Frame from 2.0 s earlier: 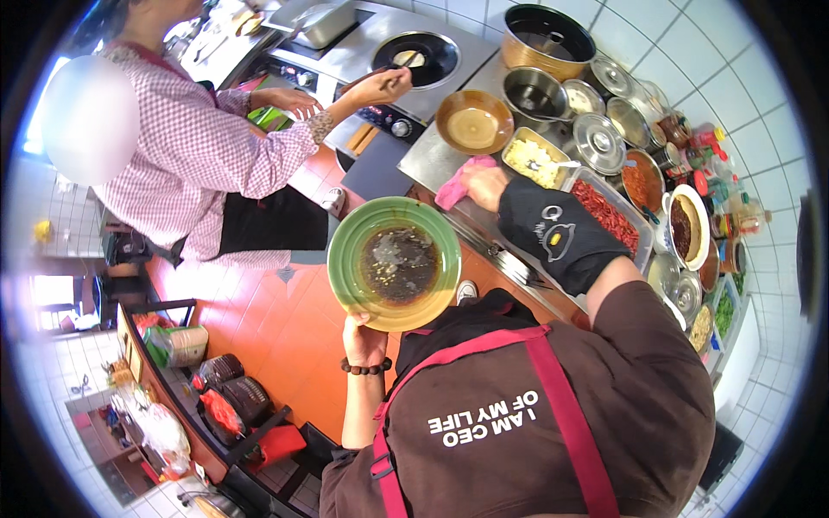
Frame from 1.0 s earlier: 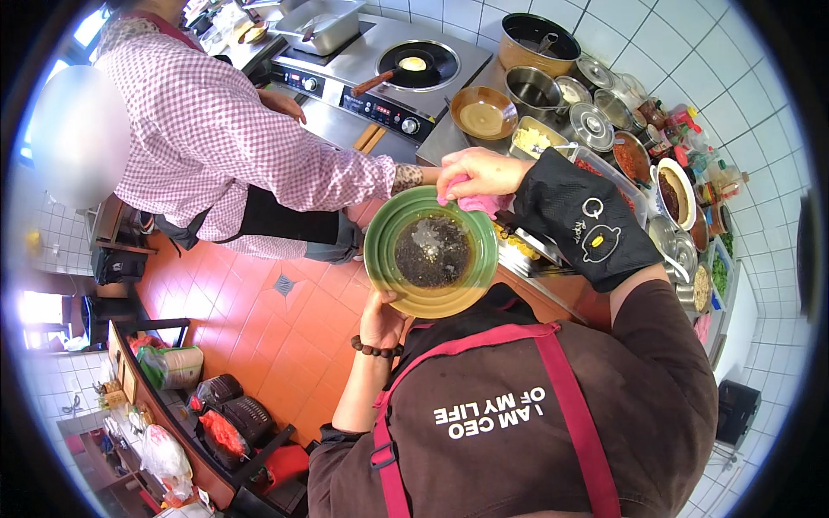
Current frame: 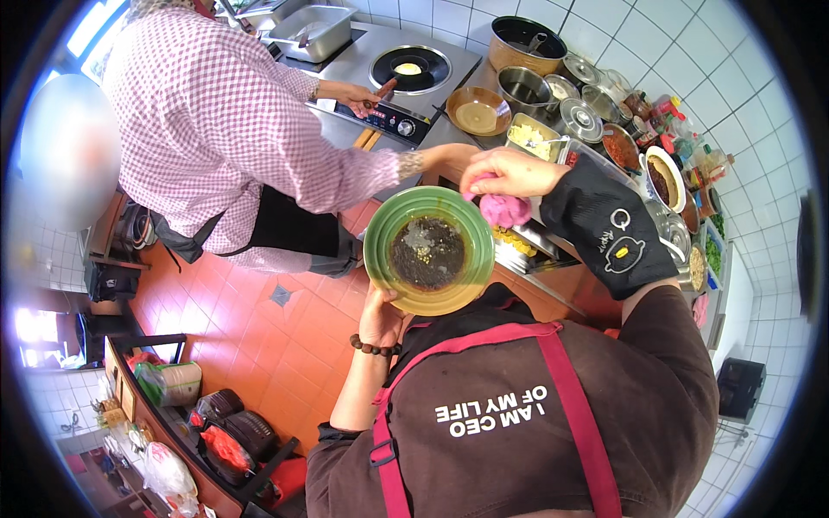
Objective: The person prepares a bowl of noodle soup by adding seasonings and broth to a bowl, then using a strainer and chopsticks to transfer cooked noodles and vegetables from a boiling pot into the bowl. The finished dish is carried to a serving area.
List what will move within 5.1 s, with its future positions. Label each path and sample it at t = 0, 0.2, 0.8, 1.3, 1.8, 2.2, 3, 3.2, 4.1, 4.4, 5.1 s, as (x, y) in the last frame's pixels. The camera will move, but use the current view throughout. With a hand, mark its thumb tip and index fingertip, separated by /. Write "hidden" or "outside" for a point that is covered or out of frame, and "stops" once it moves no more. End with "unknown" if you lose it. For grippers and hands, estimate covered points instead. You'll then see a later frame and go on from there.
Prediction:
green and tan ceramic bowl: (429, 250) (428, 253) (410, 262) (367, 241) (310, 187) (266, 146) (221, 89) (220, 92) (240, 61) (264, 60) (259, 43)
pink cloth: (505, 208) (475, 197) (497, 197) (469, 172) (469, 172) hidden hidden hidden (485, 170) stops
left hand: (393, 291)/(394, 265) (389, 293)/(394, 270) (376, 306)/(378, 282) (345, 291)/(345, 269) (277, 228)/(283, 213) (241, 175)/(249, 164) (205, 109)/(211, 104) (201, 108)/(207, 104) (220, 74)/(226, 67) (244, 73)/(249, 68) (249, 39)/(247, 33)
right hand: (476, 192)/(472, 193) (448, 187)/(445, 187) (485, 166)/(481, 169) (469, 183)/(460, 176) (477, 179)/(475, 176) (406, 135)/(409, 134) (262, 64)/(266, 64) (264, 56)/(274, 58) (244, 89)/(247, 91) (259, 87)/(264, 88) (254, 68)/(257, 69)

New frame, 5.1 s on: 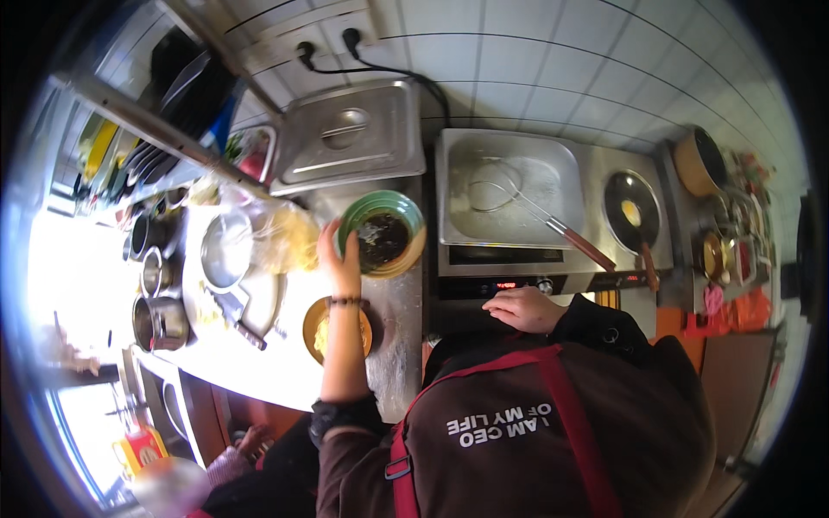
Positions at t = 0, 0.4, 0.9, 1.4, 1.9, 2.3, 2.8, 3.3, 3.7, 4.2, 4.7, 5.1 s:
rectangular steel lid: (347, 132) (340, 134) (313, 113) (307, 99) (303, 97) (304, 99) (306, 102) (330, 130) (330, 142) (323, 150) stops
long steel ladle: hidden hidden (381, 159) (366, 142) (347, 146) (343, 156) (382, 127) (410, 243) (417, 248) (417, 244) (424, 230) (436, 218)
left hand: (353, 235)/(333, 222) (372, 177)/(371, 172) (348, 117)/(344, 114) (343, 97)/(339, 96) (341, 87)/(333, 86) unknown
right hand: (494, 315)/(488, 309) (478, 301)/(471, 294) (421, 158)/(417, 155) (379, 131)/(375, 124) (343, 150)/(335, 145) (341, 158)/(337, 158) (408, 114)/(401, 118) (452, 269)/(438, 258) (458, 277)/(447, 268) (472, 276)/(455, 275) (469, 244)/(461, 239) (487, 221)/(477, 219)

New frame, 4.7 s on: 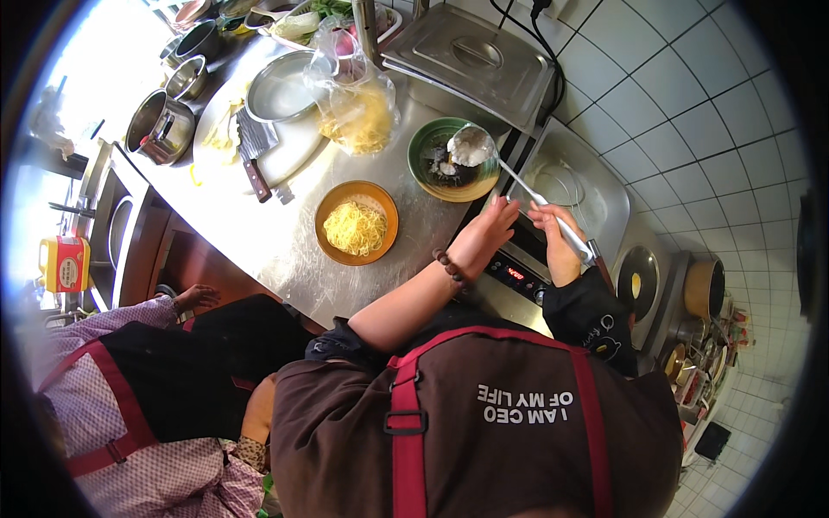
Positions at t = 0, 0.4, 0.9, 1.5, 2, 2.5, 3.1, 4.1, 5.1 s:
rectangular steel lid: (471, 58) (471, 58) (475, 57) (482, 31) (489, 51) (475, 57) stops
long steel ladle: (516, 179) (533, 177) (531, 190) (536, 129) hidden hidden hidden hidden hidden
orange-brown bowl: (356, 223) (356, 223) (356, 223) (356, 223) (356, 223) (356, 223) (349, 222) (467, 244) (367, 231)
bunch of yellow noodles: (355, 228) (355, 228) (355, 228) (355, 228) (355, 228) (355, 228) (355, 228) (581, 190) (563, 194)
wire strainer with wooden handle: (560, 189) (560, 189) (560, 189) hidden hidden (578, 221) (591, 234) hidden hidden
left hand: (489, 197)/(508, 201) (427, 133)/(427, 128) (465, 99)/(464, 95) (489, 53)/(494, 49) (465, 71)/(489, 52) (499, 124)/(515, 97) (323, 192)/(303, 182) (426, 266)/(428, 246) (358, 256)/(371, 257)
right hand: (545, 215)/(540, 207) (572, 207)/(563, 200) (581, 216)/(572, 209) (591, 157)/(578, 150) (597, 144)/(590, 138) (594, 294)/(609, 276) (609, 295)/(615, 272) (582, 195)/(586, 176) (587, 197)/(594, 186)

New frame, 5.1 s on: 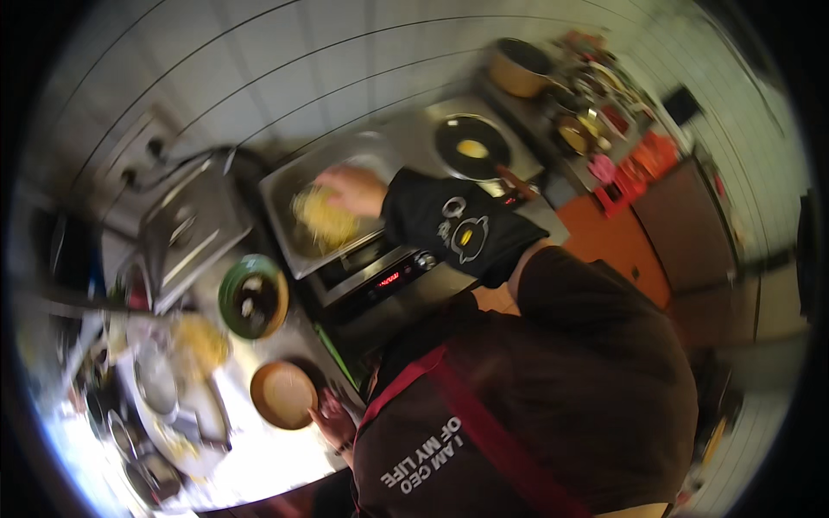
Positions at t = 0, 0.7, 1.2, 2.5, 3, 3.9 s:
bunch of yellow noodles: (325, 216) (342, 221) stops
wire strainer with wooden handle: hidden (389, 199) (389, 199) (389, 199) (389, 199) (317, 248)
pair of long dark chopsticks: hidden hidden (602, 156) (523, 192) (489, 134) (400, 196)
left hand: (309, 405)/(316, 393) (387, 313)/(404, 323) (445, 276)/(464, 290) (567, 175)/(566, 172) (446, 197)/(456, 198) (355, 299)/(355, 296)
right hand: (333, 199)/(328, 185) (593, 191)/(594, 187) (594, 179)/(593, 173) (594, 213)/(584, 215) (537, 126)/(534, 130) (393, 199)/(391, 199)

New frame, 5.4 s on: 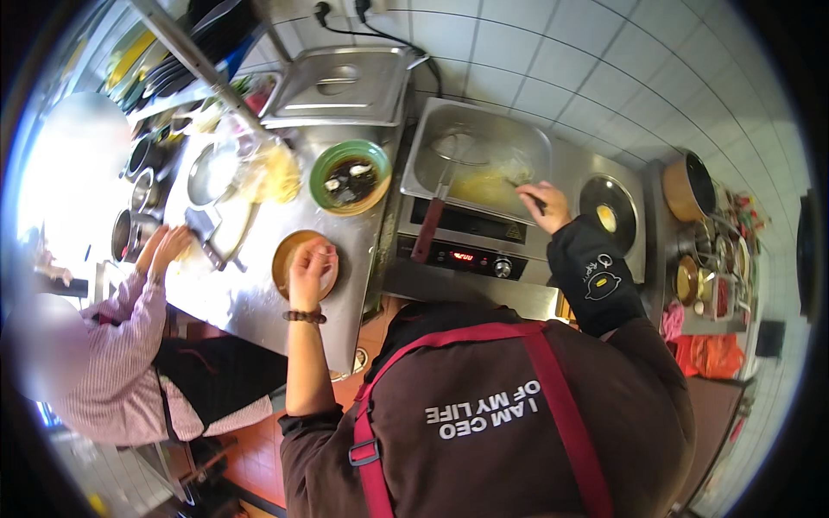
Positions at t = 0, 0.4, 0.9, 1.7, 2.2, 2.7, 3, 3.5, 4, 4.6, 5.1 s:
bunch of yellow noodles: (484, 188) (502, 182) (502, 182) (502, 182) (502, 182) (502, 182) (482, 188) (471, 181) (488, 191) stops
wire strainer with wooden handle: (443, 181) (445, 181) (444, 180) (532, 209) (540, 213) (440, 161) (433, 165) (423, 164) (420, 171) (422, 179) (446, 181)
pair of long dark chopsticks: (528, 193) (508, 205) (545, 205) (601, 225) (587, 221) (490, 166) (520, 163) (526, 172) (552, 174) (515, 158) (522, 191)
left hand: (325, 248)/(323, 238) (436, 238)/(421, 210) (427, 264)/(422, 248) (470, 301)/(464, 278) (476, 301)/(471, 278) (428, 277)/(421, 260) (417, 281)/(412, 264) (408, 274)/(406, 258) (405, 279)/(401, 263) (409, 281)/(401, 264) (429, 228)/(422, 222)
right hand: (524, 200)/(520, 195) (511, 205)/(507, 200) (550, 201)/(543, 202) (618, 219)/(608, 215) (598, 220)/(591, 216) (493, 173)/(490, 168) (519, 166)/(517, 164) (521, 172)/(519, 169) (548, 166)/(546, 169) (518, 157)/(514, 157) (528, 184)/(523, 185)

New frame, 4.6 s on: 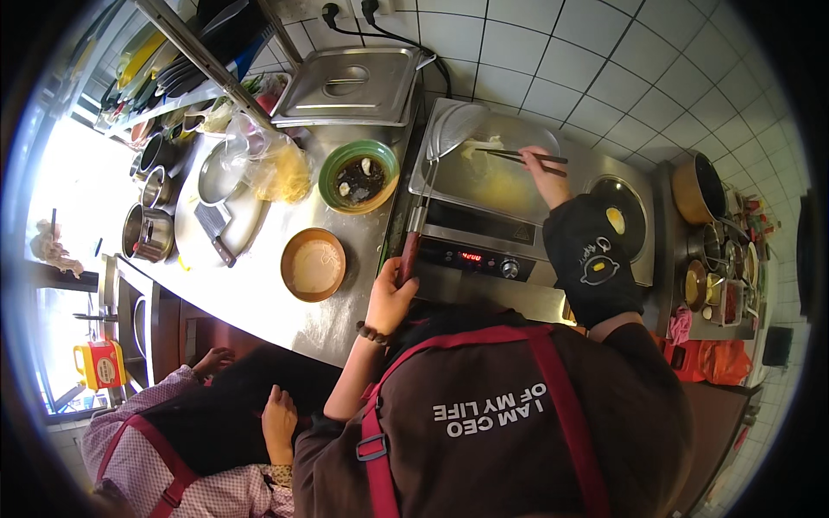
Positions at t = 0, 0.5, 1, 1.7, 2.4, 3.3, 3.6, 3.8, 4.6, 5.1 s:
green and tan ceramic bowl: (359, 176) (359, 176) (357, 177) (350, 210) (345, 221) (345, 228) stops
wire strainer with wooden handle: (429, 179) (453, 180) (455, 180) (455, 180) (455, 180) (455, 180) (455, 180) hidden hidden hidden
pair of long dark chopsticks: (522, 158) (529, 191) (549, 196) (559, 186) (536, 178) (384, 186) (386, 184) (389, 189) (382, 199) (384, 185)
left hand: (415, 280)/(408, 263) (436, 228)/(429, 222) (367, 207)/(369, 202) (360, 243)/(357, 237) (333, 268)/(351, 265) (338, 316)/(351, 308) (340, 317)/(352, 307) (340, 315)/(352, 306) (343, 316)/(354, 307) (337, 316)/(347, 308)
right hand: (525, 157)/(521, 157) (535, 184)/(530, 185) (565, 192)/(559, 191) (578, 187)/(570, 183) (526, 168)/(528, 175) (364, 182)/(369, 192) (369, 179)/(373, 187) (375, 181)/(378, 189) (367, 193)/(367, 201) (370, 181)/(373, 188)

